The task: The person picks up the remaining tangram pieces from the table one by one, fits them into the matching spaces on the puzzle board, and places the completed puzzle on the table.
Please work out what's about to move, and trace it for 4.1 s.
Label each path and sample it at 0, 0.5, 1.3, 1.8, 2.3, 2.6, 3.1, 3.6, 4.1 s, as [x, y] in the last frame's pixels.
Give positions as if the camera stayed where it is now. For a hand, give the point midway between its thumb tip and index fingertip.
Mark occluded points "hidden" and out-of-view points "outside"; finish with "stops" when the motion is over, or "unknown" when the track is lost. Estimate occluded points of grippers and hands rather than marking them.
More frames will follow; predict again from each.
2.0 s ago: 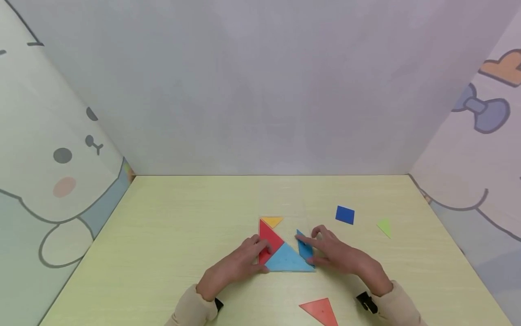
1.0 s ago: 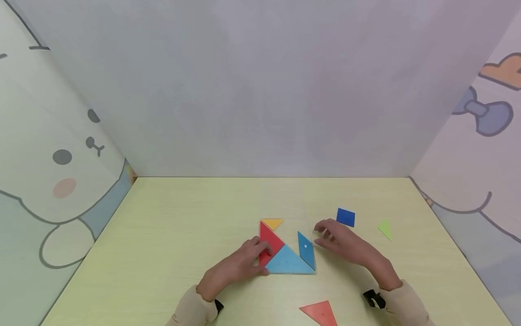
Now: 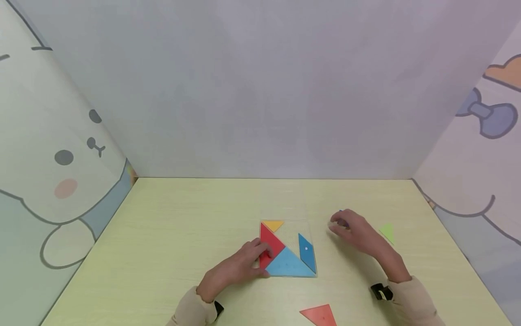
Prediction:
right hand: [334, 229] [345, 224] [352, 222] [352, 223] [353, 223] [353, 224] [353, 224] [354, 221] [354, 217]

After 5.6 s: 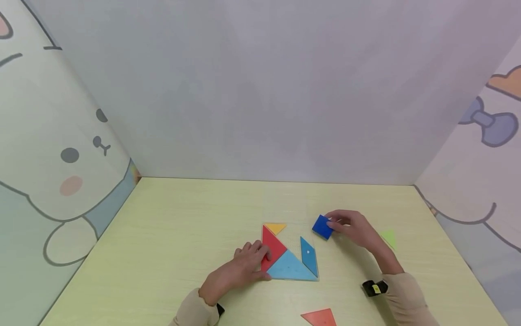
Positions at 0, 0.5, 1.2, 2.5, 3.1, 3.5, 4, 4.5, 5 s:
dark blue square tangram piece: [323, 227] [313, 229] [300, 231] [287, 236] stops
right hand: [330, 223] [319, 225] [305, 228] [292, 233] [293, 237] [294, 238] [295, 240] [296, 239] [304, 233]

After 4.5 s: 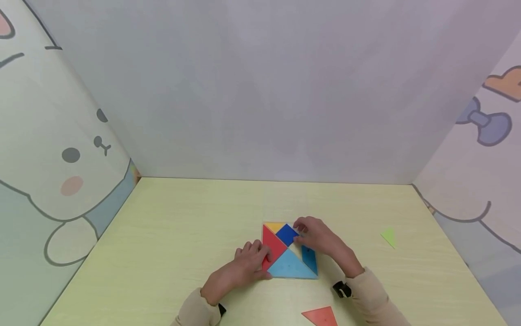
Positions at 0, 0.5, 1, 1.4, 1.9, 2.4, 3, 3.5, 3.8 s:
right hand: [296, 238] [304, 231] [313, 230] [321, 231] [331, 231] [341, 230] [358, 226] [371, 226] [379, 226]

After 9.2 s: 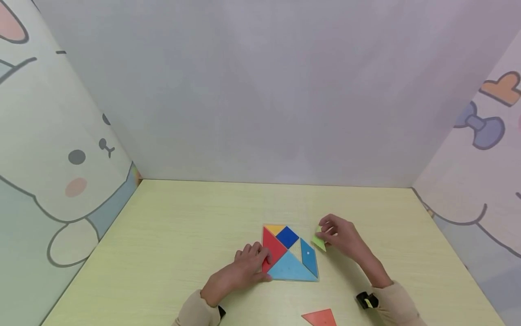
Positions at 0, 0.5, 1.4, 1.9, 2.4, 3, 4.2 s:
small light green triangle tangram piece: [320, 242] [310, 244] [299, 248] stops
right hand: [321, 235] [311, 237] [299, 242] [297, 244] [297, 246] [298, 247] [305, 250]

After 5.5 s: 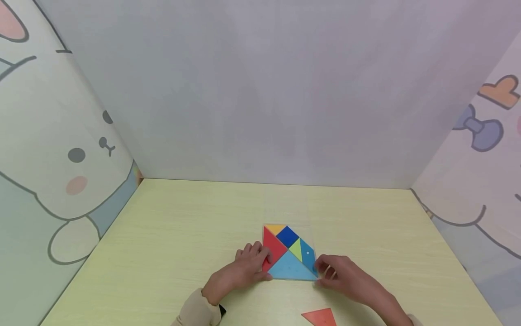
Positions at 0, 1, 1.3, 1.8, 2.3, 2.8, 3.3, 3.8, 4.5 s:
orange triangle tangram piece: [323, 319] [323, 319] [322, 317] [322, 316] [322, 315] [323, 312] [323, 310] [322, 309] [320, 294]
right hand: [317, 284] [316, 321] [318, 321] [319, 322] [318, 322] [318, 319] [319, 311] [318, 308] [318, 291]

